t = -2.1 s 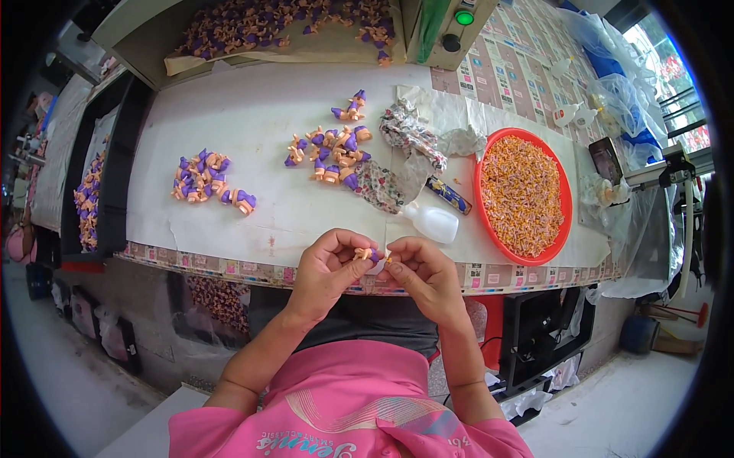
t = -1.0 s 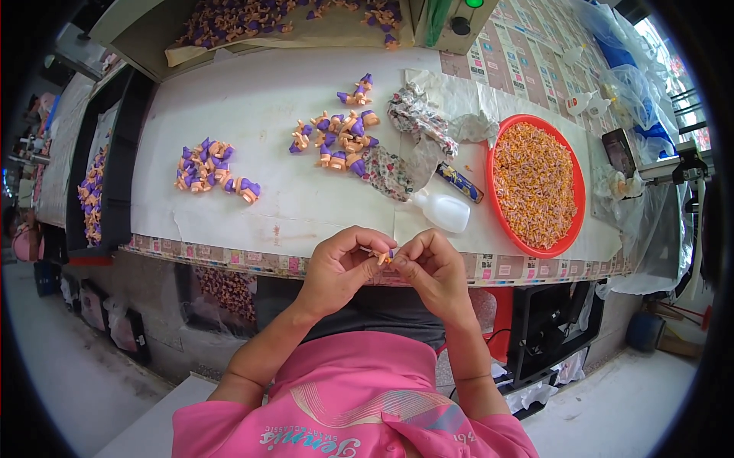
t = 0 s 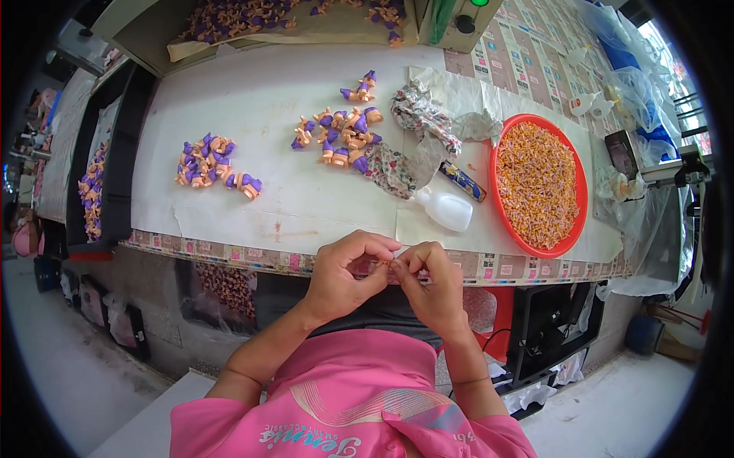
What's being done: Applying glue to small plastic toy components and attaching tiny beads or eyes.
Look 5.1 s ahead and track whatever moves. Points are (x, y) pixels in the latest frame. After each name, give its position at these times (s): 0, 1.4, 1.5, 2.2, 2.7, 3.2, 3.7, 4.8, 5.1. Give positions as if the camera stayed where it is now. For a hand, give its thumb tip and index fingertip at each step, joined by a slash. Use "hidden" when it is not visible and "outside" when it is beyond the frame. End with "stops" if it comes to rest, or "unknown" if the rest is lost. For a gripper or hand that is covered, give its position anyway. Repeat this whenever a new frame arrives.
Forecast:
white glue bottle: (447, 211) (447, 211) (447, 211) (447, 211) (442, 204) (456, 213) (479, 222) (468, 216) (433, 210)
purple and peach toy figurine: (388, 262) (388, 260) (388, 260) (311, 214) (266, 186) (262, 183) (245, 145) stops
purple and peach toy figurine: hidden hidden hidden hidden hidden hidden hidden (311, 159) (242, 180)
left hand: (386, 268)/(389, 258) (390, 267)/(392, 252) (389, 268)/(391, 253) (275, 200)/(281, 187) (259, 196)/(264, 175) (259, 190)/(262, 176) (279, 171)/(282, 147) (314, 177)/(311, 150) (252, 197)/(247, 163)
right hand: (395, 265)/(415, 267) (403, 263)/(410, 250) (403, 264)/(409, 250) (444, 241)/(450, 237) (459, 210)/(469, 193) (462, 223)/(477, 199) (477, 240)/(497, 211) (451, 236)/(465, 206) (429, 223)/(425, 201)

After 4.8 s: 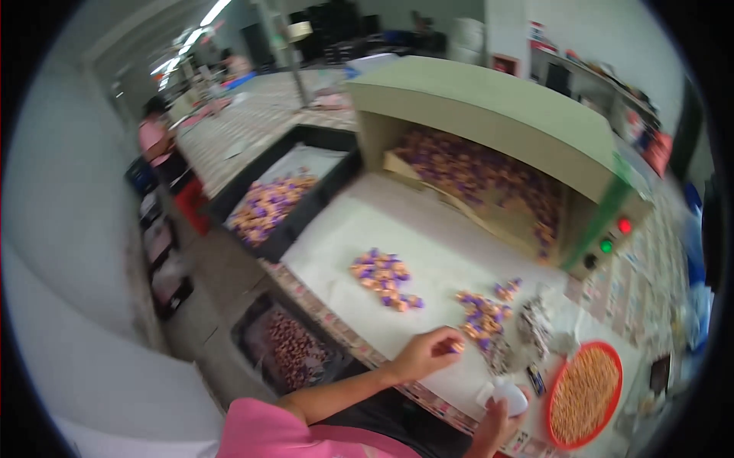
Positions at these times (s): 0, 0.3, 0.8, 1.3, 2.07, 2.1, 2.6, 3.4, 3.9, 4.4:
white glue bottle: (509, 397) (495, 390) (504, 393) (496, 383) (522, 412) (522, 414) (506, 419) (497, 424) (497, 432) (496, 436)
purple and peach toy figurine: (456, 347) (428, 344) (428, 338) (440, 341) (477, 350) (481, 352) (482, 371) (483, 379) (486, 384) (490, 391)
left hand: (454, 356)/(458, 342) (429, 354)/(435, 338) (426, 345)/(435, 326) (438, 350)/(444, 328) (477, 357)/(483, 347) (478, 356)/(485, 346) (480, 371)/(486, 364) (482, 380)/(486, 373) (485, 387)/(489, 379) (489, 392)/(493, 385)
right hand: (498, 402)/(510, 392) (487, 396)/(490, 384) (507, 400)/(498, 384) (501, 394)/(491, 385) (530, 405)/(541, 397) (530, 403)/(542, 395) (514, 401)/(533, 394) (509, 406)/(528, 398) (511, 415)/(532, 406) (515, 422)/(534, 413)

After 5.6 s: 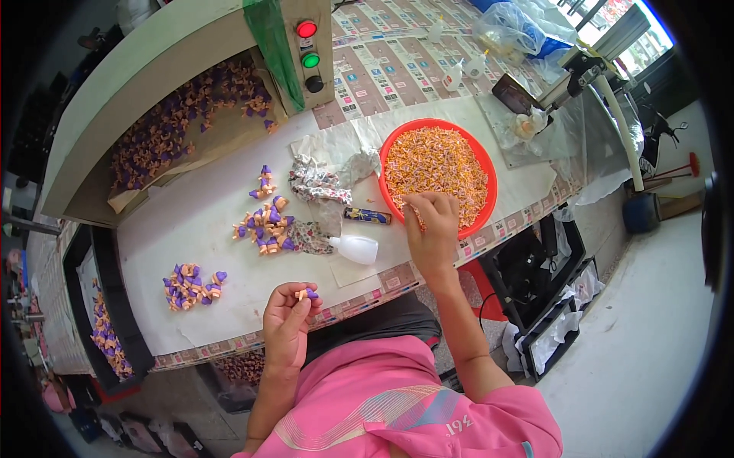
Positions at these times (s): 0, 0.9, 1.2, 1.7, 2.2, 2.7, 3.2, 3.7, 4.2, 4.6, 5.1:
purple and peach toy figurine: hidden (306, 301) (317, 292) (321, 299) (325, 300) (330, 307) (329, 311) (327, 312) (321, 309) (272, 298) (219, 282)
tiny orange toy part: hidden hidden (326, 299) (304, 305) (312, 305) hidden hidden hidden hidden hidden hidden
right hand: (408, 210)/(408, 199) (402, 204)/(402, 201) (329, 299)/(327, 293) (310, 310)/(308, 303) (319, 308)/(315, 300) (322, 310)/(320, 305) (320, 314)/(317, 309) (318, 314)/(317, 307) (313, 314)/(311, 306) (337, 273)/(335, 262) (331, 270)/(331, 247)

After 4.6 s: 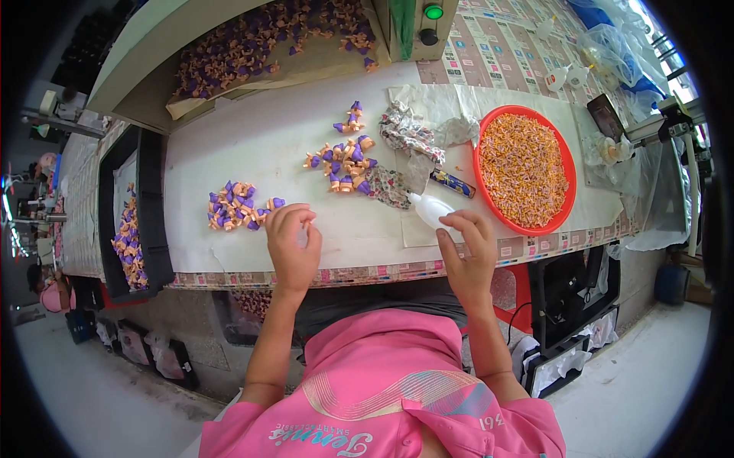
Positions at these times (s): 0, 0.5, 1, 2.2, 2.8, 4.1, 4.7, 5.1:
white glue bottle: (434, 212) (432, 212) (447, 239) (434, 261) (436, 261) (443, 209) stops
purple and peach toy figurine: (340, 242) (284, 210) stops
purple and peach toy figurine: (341, 184) (342, 185) (349, 218) (384, 242) stops
left hand: (310, 225)/(311, 217) (326, 195)/(333, 180) (356, 231)/(354, 220) (377, 247)/(378, 238) (379, 248)/(379, 239) (399, 253)/(397, 243) (393, 247)/(391, 239) (401, 248)/(399, 238)
right hand: (444, 233)/(447, 221) (433, 229)/(442, 204) (438, 256)/(447, 235) (412, 272)/(430, 250) (416, 271)/(433, 250) (512, 161)/(514, 153) (522, 171)/(525, 167) (534, 175)/(537, 173)

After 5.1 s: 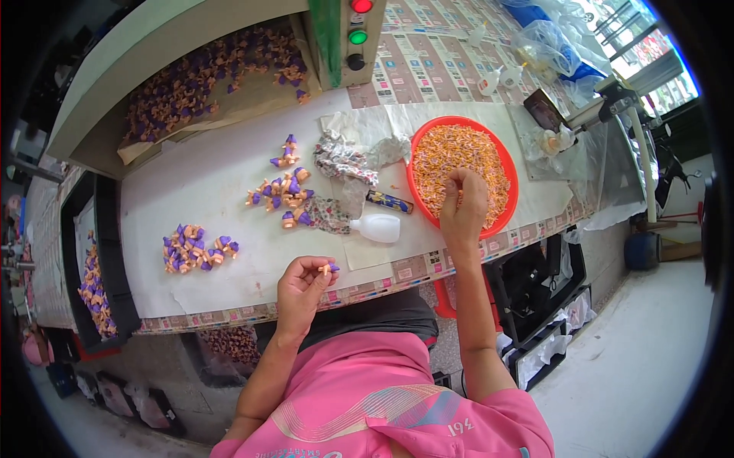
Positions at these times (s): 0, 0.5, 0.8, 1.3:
tiny orange toy part: hidden (351, 262) (323, 278) (325, 279)
right hand: (452, 180)/(454, 177) (357, 265)/(355, 258) (328, 281)/(328, 273) (329, 283)/(332, 277)

